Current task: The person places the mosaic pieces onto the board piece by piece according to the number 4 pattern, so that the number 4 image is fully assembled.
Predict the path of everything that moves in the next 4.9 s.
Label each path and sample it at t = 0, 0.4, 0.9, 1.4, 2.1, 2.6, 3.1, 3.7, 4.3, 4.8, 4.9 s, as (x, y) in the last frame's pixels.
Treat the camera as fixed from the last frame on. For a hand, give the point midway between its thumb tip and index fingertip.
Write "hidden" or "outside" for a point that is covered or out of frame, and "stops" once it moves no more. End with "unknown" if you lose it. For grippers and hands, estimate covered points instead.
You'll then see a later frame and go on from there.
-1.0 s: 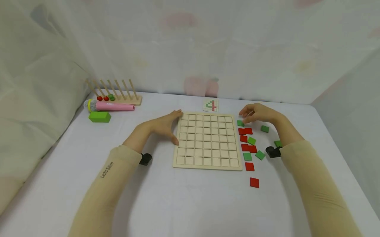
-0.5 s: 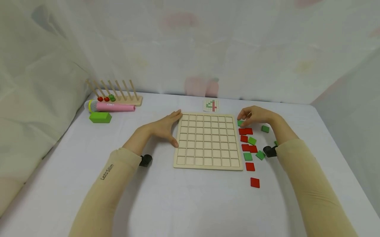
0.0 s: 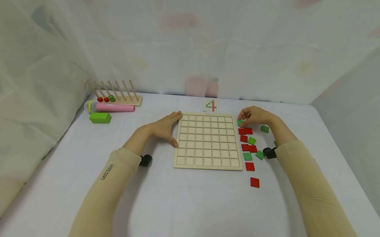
green square mosaic tile: (240, 123) (241, 121) (237, 112) (225, 110) (214, 116) (215, 119) stops
right hand: (236, 124) (238, 121) (233, 110) (222, 108) (210, 113) (210, 116) (210, 117) (210, 116) (228, 109) (250, 114) (253, 117)

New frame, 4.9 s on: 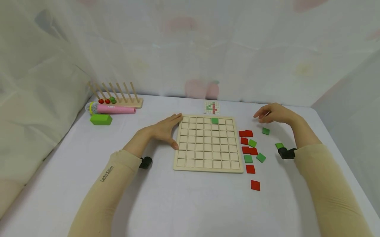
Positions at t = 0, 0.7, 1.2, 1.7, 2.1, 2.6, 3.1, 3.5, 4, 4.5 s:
green square mosaic tile: (265, 132) (265, 132) (265, 132) (266, 131) (266, 129) (261, 124) (243, 117) (229, 119) (217, 122) (210, 122)
right hand: (253, 119) (262, 129) (261, 132) (261, 132) (263, 131) (258, 124) (239, 117) (225, 119) (212, 121) (206, 122)

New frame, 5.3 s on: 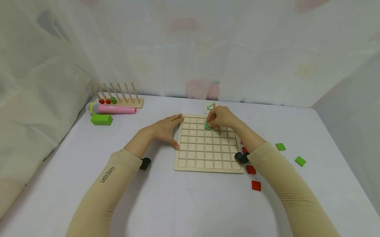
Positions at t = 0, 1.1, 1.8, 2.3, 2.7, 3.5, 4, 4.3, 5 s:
lime green square mosaic tile: (253, 144) (253, 144) (253, 144) (253, 144) (253, 144) (253, 144) (255, 143) (256, 142) (235, 135)
right hand: (204, 125) (205, 123) (235, 123) (249, 134) (251, 143) (250, 146) (253, 144) (254, 142) (230, 134)

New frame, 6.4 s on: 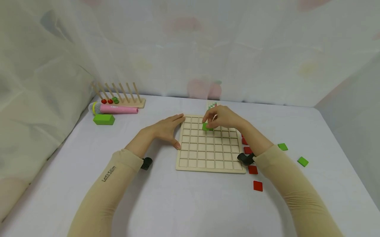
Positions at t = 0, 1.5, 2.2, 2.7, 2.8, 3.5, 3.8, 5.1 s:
right hand: (201, 125) (197, 130) (198, 131) (221, 122) (227, 121) (266, 131) (274, 136) (279, 147)

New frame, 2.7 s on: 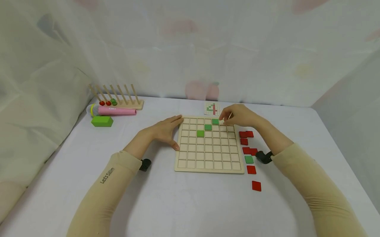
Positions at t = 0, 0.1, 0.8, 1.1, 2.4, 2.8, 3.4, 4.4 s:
lime green square mosaic tile: (280, 147) (280, 147) (280, 147) (280, 147) (280, 146) (278, 145) (247, 132) (202, 136)
right hand: (218, 122) (225, 121) (263, 131) (272, 136) (276, 147) (276, 146) (243, 133) (197, 134)

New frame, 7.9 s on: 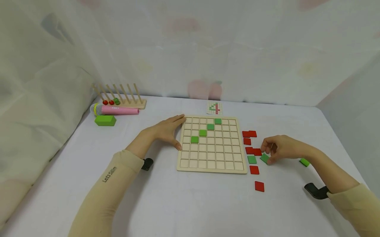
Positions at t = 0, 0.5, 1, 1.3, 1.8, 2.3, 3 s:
green square mosaic tile: (265, 158) (265, 158) (265, 154) (251, 142) (226, 141) (211, 139) (195, 138)
right hand: (262, 159) (262, 160) (263, 154) (247, 145) (222, 142) (206, 139) (190, 138)

